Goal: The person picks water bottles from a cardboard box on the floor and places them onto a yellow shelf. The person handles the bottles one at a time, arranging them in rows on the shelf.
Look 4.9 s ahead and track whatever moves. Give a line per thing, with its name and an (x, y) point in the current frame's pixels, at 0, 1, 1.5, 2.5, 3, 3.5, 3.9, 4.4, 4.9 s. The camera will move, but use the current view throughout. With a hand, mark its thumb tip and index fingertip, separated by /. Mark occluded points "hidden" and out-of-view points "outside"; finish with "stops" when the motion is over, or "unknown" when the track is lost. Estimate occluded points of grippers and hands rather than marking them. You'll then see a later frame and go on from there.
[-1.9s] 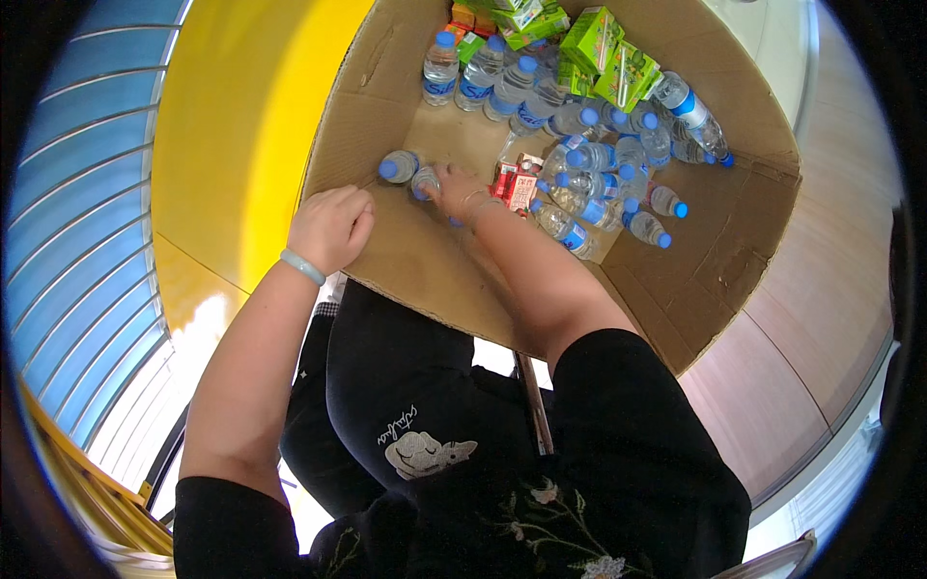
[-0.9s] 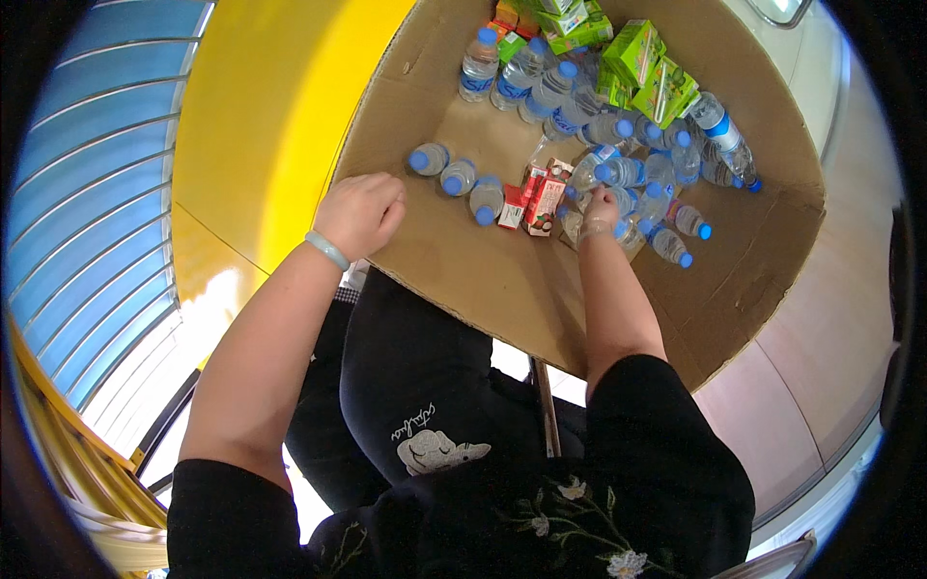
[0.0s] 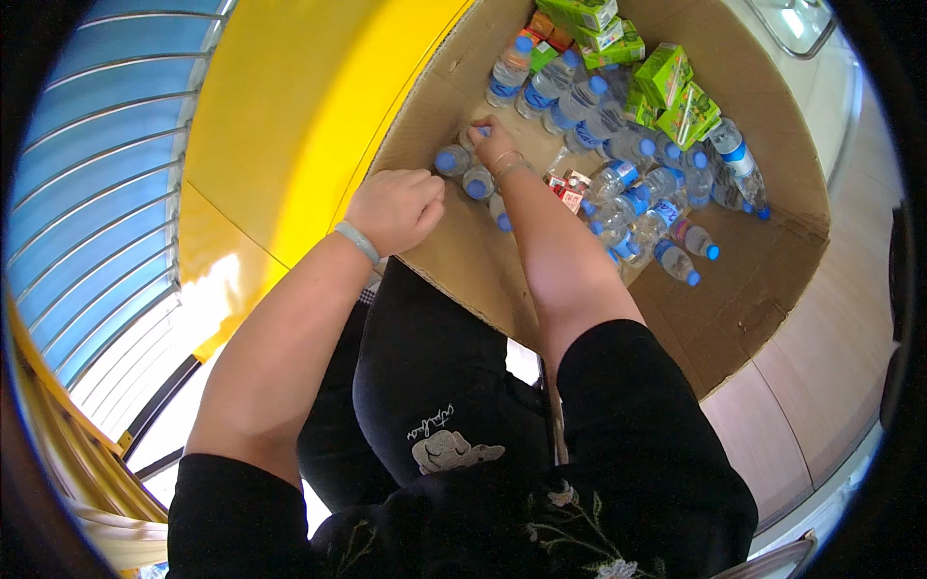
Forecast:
small water bottle with blue cap: hidden (656, 186) (636, 183) (503, 153) stops
small water bottle with blue cap: hidden hidden hidden (634, 211) (625, 208) (588, 195) (531, 175) stops
right hand: (464, 128)/(475, 123) (629, 188)/(645, 179) (633, 184)/(637, 183) (497, 154)/(507, 142) (583, 223)/(591, 217) (573, 210)/(578, 202) (509, 182)/(518, 169) (540, 143)/(561, 124) (554, 127)/(563, 109)

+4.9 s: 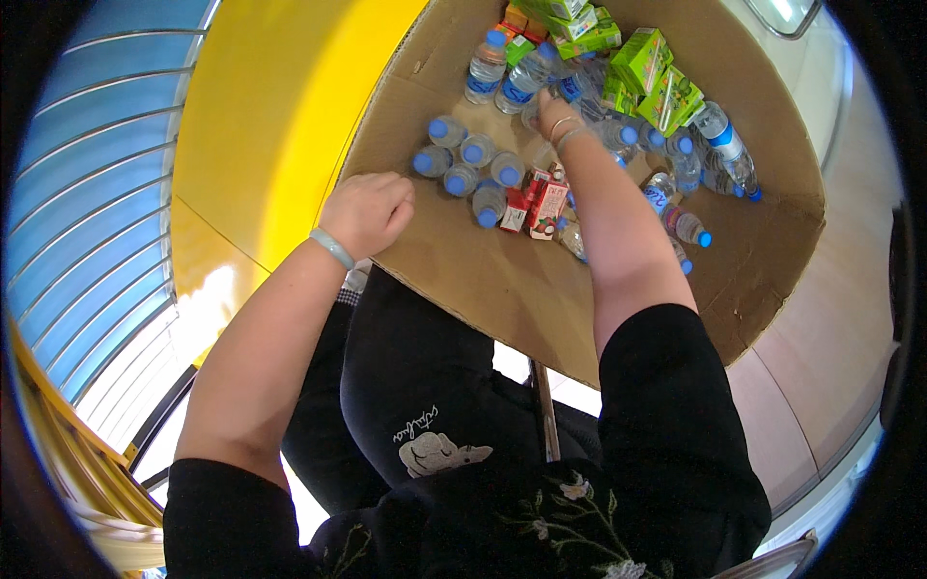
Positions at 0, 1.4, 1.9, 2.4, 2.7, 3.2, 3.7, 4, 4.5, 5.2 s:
small water bottle with blue cap: (543, 109) (472, 109) stops
small water bottle with blue cap: (524, 78) (524, 78) (524, 78) (522, 82) (511, 94) stops
small water bottle with blue cap: hidden hidden hidden hidden hidden hidden (606, 142) (567, 138) (501, 128) (501, 129)
right hand: (534, 120)/(543, 101) (486, 91)/(489, 64) (485, 95)/(465, 66) (538, 81)/(539, 47) (525, 102)/(519, 74) (568, 120)/(578, 100) (607, 151)/(615, 141) (565, 145)/(576, 136) (492, 134)/(492, 117) (622, 147)/(628, 141)

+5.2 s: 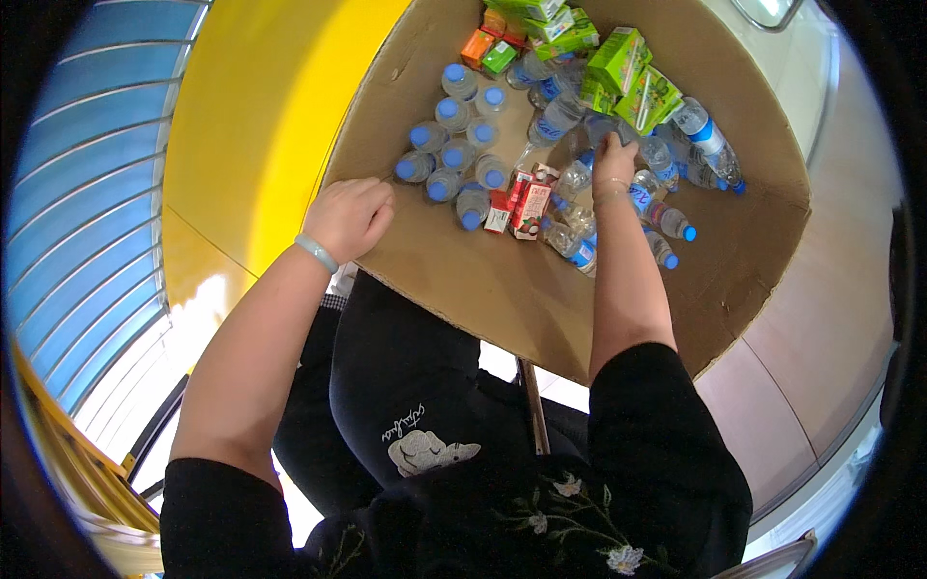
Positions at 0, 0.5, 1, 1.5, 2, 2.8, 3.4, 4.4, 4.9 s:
small water bottle with blue cap: (605, 132) (516, 157) (515, 152) (516, 150) (516, 151) (522, 157) (512, 145) stops
right hand: (602, 146)/(608, 139) (522, 168)/(528, 157) (519, 142)/(525, 139) (512, 150)/(527, 130) (512, 136)/(526, 123) (533, 162)/(553, 146) (514, 162)/(521, 125) (562, 117)/(579, 79) (556, 124)/(559, 107)

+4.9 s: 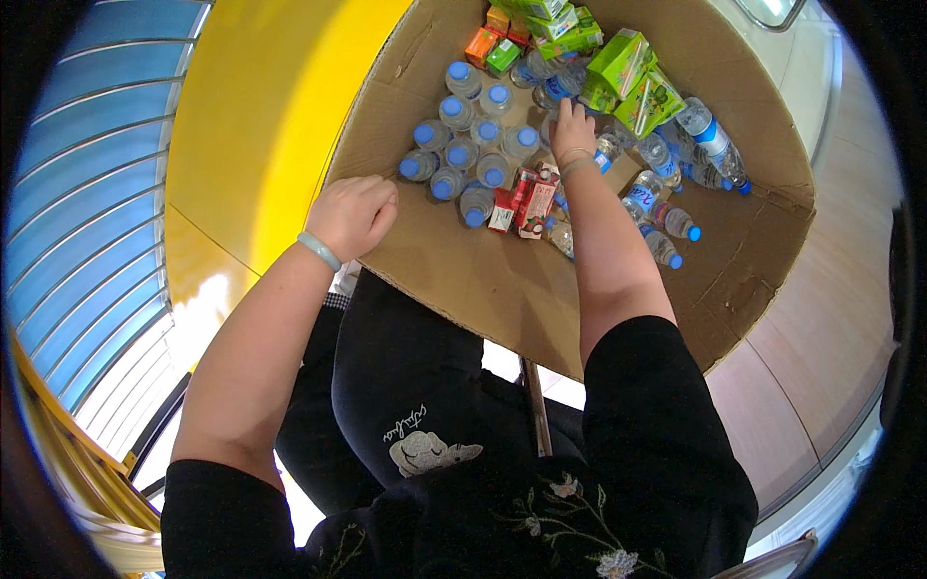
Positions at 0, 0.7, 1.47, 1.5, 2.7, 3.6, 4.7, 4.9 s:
small water bottle with blue cap: (556, 127) (523, 119) stops
small water bottle with blue cap: (660, 248) (660, 248) (660, 248) (660, 248) (660, 248) (662, 250) (580, 184) (561, 170)
right hand: (561, 124)/(564, 107) (511, 124)/(528, 105) (510, 161)/(533, 144) (505, 157)/(530, 140) (484, 146)/(525, 136) (628, 228)/(642, 228) (594, 191)/(612, 190) (573, 176)/(584, 188)

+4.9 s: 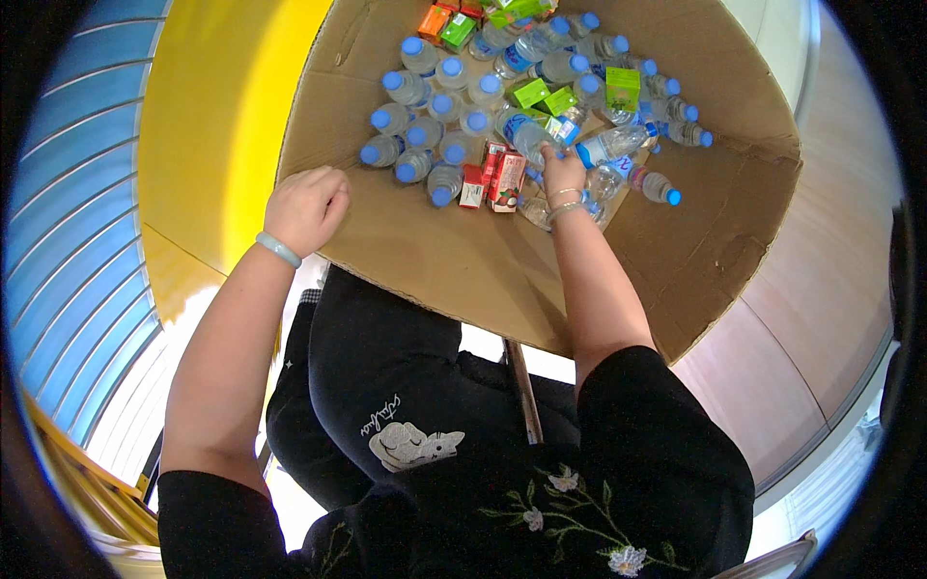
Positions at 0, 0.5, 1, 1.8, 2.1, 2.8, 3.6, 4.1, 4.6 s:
small water bottle with blue cap: (527, 138) (510, 119) stops
small water bottle with blue cap: (537, 213) (537, 213) (537, 213) (561, 216) (561, 222) (485, 166) (499, 174) (498, 170) (486, 174)
right hand: (542, 143)/(556, 154) (503, 123)/(524, 128) (579, 178)/(585, 178) (521, 216)/(523, 196) (533, 221)/(531, 205) (542, 160)/(561, 152) (523, 201)/(511, 168) (510, 179)/(527, 158) (508, 191)/(506, 163)

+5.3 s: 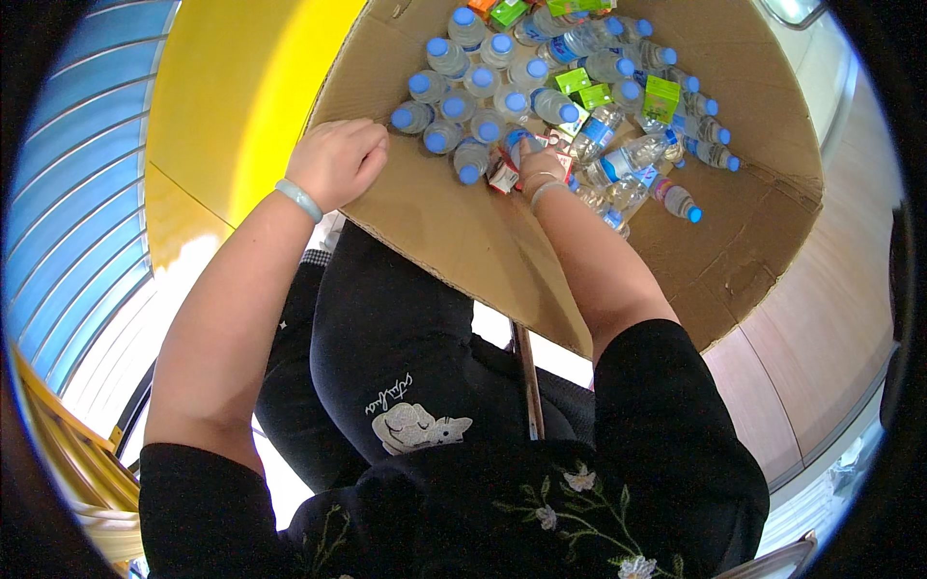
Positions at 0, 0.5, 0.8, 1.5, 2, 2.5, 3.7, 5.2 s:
small water bottle with blue cap: (519, 148) (504, 148) (522, 151) (533, 161) stops
small red drink carton: (503, 175) (503, 175) (503, 175) (496, 166) (507, 182) (551, 174) (561, 173) (544, 189)
red and white drink carton: (558, 156) (558, 156) (558, 156) (558, 156) (558, 156) (582, 196) (591, 206) (591, 206)
left hand: (380, 147)/(374, 150) (376, 148)/(372, 151) (374, 146)/(372, 149) (376, 144)/(370, 146) (375, 146)/(372, 149) (373, 147)/(369, 150) (371, 144)/(366, 150) (362, 150)/(358, 156)
right hand: (531, 163)/(524, 140) (488, 163)/(517, 136) (495, 176)/(520, 138) (488, 173)/(515, 171) (509, 193)/(523, 205) (527, 192)/(554, 150) (535, 179)/(547, 169) (554, 211)/(565, 185)

